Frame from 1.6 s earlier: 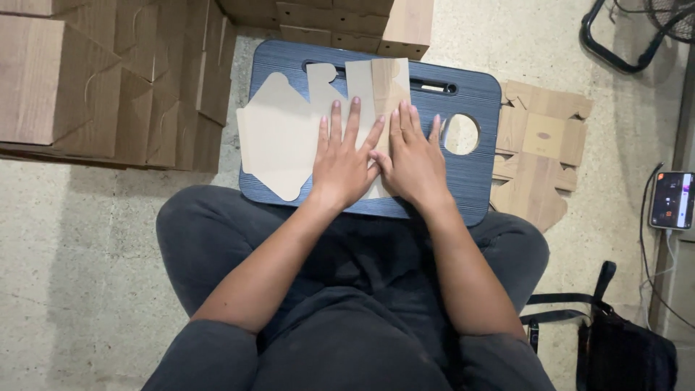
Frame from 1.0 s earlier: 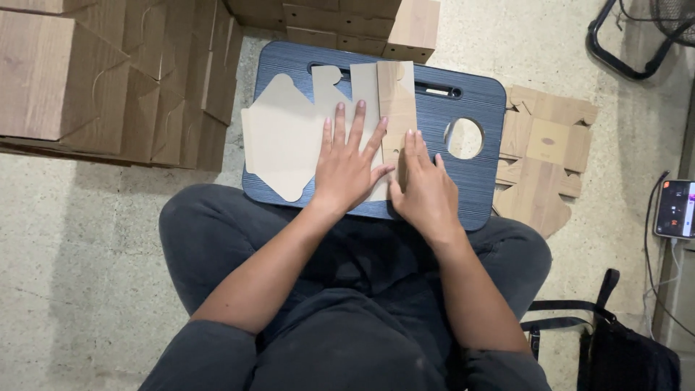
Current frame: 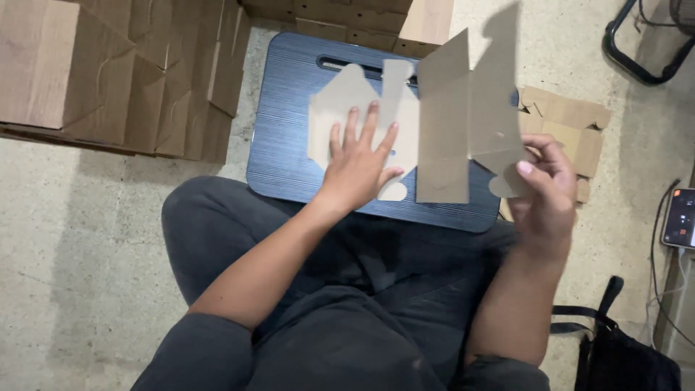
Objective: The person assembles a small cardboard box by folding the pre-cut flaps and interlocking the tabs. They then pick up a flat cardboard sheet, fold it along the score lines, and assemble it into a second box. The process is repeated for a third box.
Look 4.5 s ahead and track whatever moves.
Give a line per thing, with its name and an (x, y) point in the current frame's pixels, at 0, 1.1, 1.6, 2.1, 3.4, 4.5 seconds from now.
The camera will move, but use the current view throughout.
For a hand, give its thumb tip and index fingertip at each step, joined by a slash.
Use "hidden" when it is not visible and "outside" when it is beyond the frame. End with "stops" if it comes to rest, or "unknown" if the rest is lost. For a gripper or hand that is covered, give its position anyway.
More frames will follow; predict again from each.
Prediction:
die-cut cardboard box blank: (421, 136) (385, 122) (390, 124) (390, 123) (389, 124) (383, 123)
left hand: (401, 173)/(396, 126) (389, 157)/(377, 114) (389, 156)/(379, 116) (389, 159)/(379, 115) (389, 161)/(376, 117) (397, 162)/(359, 111)
right hand: (523, 167)/(520, 141) (380, 185)/(398, 141) (383, 153)/(410, 113) (378, 178)/(407, 139) (389, 180)/(406, 146) (398, 157)/(420, 126)

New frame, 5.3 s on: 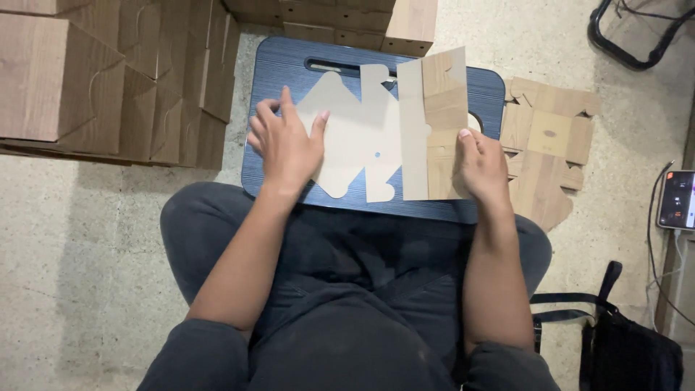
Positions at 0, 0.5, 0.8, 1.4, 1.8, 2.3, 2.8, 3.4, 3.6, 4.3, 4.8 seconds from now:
die-cut cardboard box blank: (386, 133) (383, 129) (391, 127) (387, 116) (385, 115) (387, 115) (384, 116) (383, 118) (383, 123) (371, 117) (346, 107)
left hand: (325, 117)/(284, 92) (304, 87)/(326, 79) (386, 153)/(378, 110) (390, 141)/(371, 98) (392, 171)/(375, 128) (399, 157)/(372, 115) (403, 147)/(370, 99) (381, 175)/(367, 119) (382, 188)/(365, 117) (377, 149)/(376, 118) (406, 182)/(408, 142)
right hand: (469, 135)/(459, 159) (431, 137)/(440, 125) (416, 146)/(435, 119) (384, 165)/(386, 131) (388, 164)/(386, 132) (390, 164)/(386, 132) (385, 165)/(385, 133) (384, 167)/(386, 130) (386, 178)/(396, 123) (441, 145)/(447, 112) (444, 173)/(426, 134)

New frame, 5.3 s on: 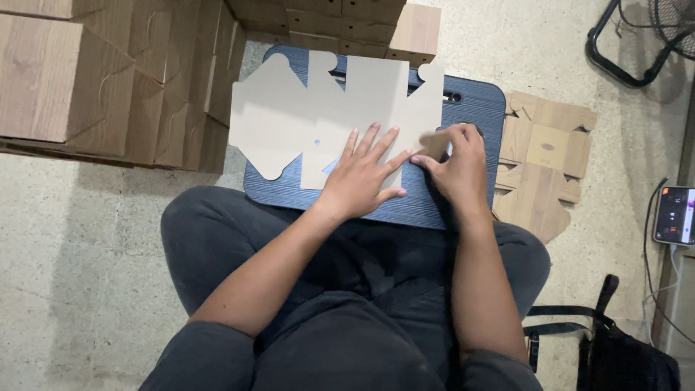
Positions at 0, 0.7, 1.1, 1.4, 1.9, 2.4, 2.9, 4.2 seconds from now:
left hand: (407, 192)/(409, 152) (404, 193)/(409, 161) (402, 193)/(404, 162) (402, 195)/(405, 162) (391, 210)/(396, 151) (380, 212)/(395, 150) (368, 157)/(354, 120) (366, 161)/(348, 113)
right hand: (415, 161)/(437, 139) (427, 164)/(457, 127) (429, 162)/(455, 128) (417, 163)/(445, 124) (416, 164)/(397, 153) (417, 176)/(406, 159) (390, 164)/(413, 142) (374, 165)/(410, 115)

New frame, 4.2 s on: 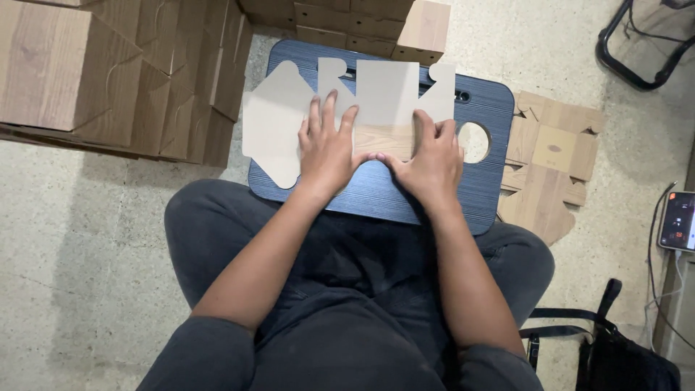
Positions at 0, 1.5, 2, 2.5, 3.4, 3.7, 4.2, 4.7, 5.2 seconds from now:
die-cut cardboard box blank: (366, 117) (398, 127) stops
left hand: (372, 158)/(355, 109) (372, 176)/(383, 137) (382, 165)/(362, 116) (373, 166)/(357, 114) (375, 163)/(357, 113) (370, 168)/(364, 123) (345, 196)/(352, 132) (343, 157)/(327, 103) (346, 158)/(322, 100)
right hand: (380, 162)/(418, 113) (433, 170)/(409, 158) (381, 170)/(410, 156) (383, 166)/(409, 152) (385, 170)/(407, 157) (397, 172)/(414, 160) (403, 167)/(415, 160) (411, 165)/(415, 145) (371, 163)/(382, 154)

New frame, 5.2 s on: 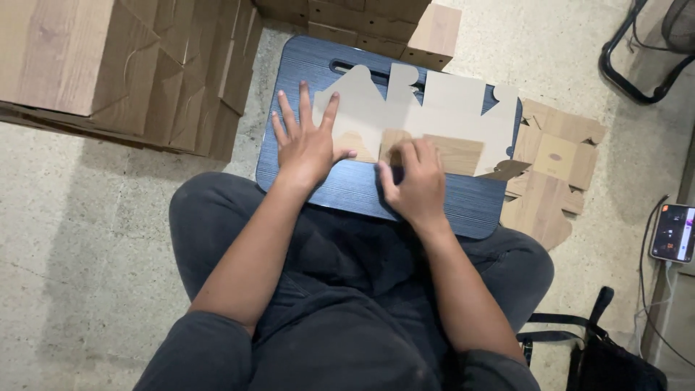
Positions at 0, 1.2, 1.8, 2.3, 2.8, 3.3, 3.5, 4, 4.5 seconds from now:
die-cut cardboard box blank: (409, 126) (410, 117) (412, 118) (404, 125) (392, 143) (386, 148) (379, 132) (374, 124) (368, 119)
left hand: (356, 157)/(335, 97) (325, 154)/(330, 100) (321, 155)/(330, 103) (324, 143)/(315, 136) (349, 154)/(373, 146) (377, 176)/(379, 161) (377, 176)/(382, 146) (395, 168)/(385, 125) (402, 182)/(404, 143)
right hand: (381, 162)/(393, 154) (371, 161)/(393, 149) (365, 161)/(394, 148) (387, 169)/(396, 137) (409, 170)/(411, 173) (462, 145)/(444, 147) (477, 137)/(468, 140) (414, 194)/(423, 140) (427, 157)/(431, 139)

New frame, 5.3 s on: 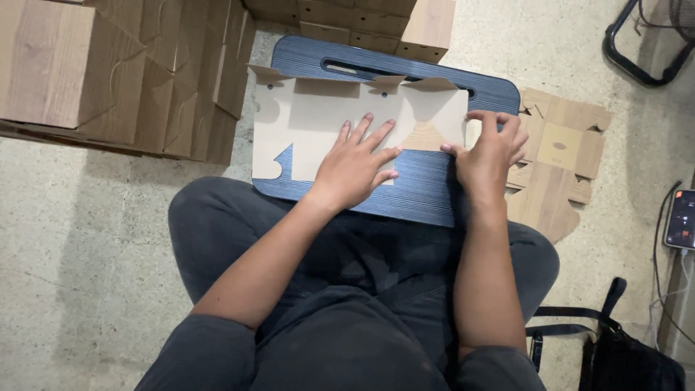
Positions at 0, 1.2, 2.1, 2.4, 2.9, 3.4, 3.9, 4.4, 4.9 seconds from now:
die-cut cardboard box blank: (358, 117) (359, 116) (367, 110) (373, 112) (374, 112) (372, 112) (373, 111) (398, 120) (404, 127)
left hand: (397, 173)/(398, 151) (394, 174)/(394, 153) (388, 154)/(388, 127) (388, 145)/(365, 105) (373, 140)/(366, 106) (369, 141)/(363, 108) (371, 154)/(365, 115) (369, 199)/(382, 130) (380, 206)/(392, 140)
right hand: (445, 150)/(471, 118) (438, 152)/(469, 117) (438, 148)/(436, 144) (416, 148)/(428, 145) (402, 148)/(421, 143) (401, 151)/(420, 145) (403, 154)/(432, 125) (475, 148)/(465, 139) (443, 170)/(448, 139)

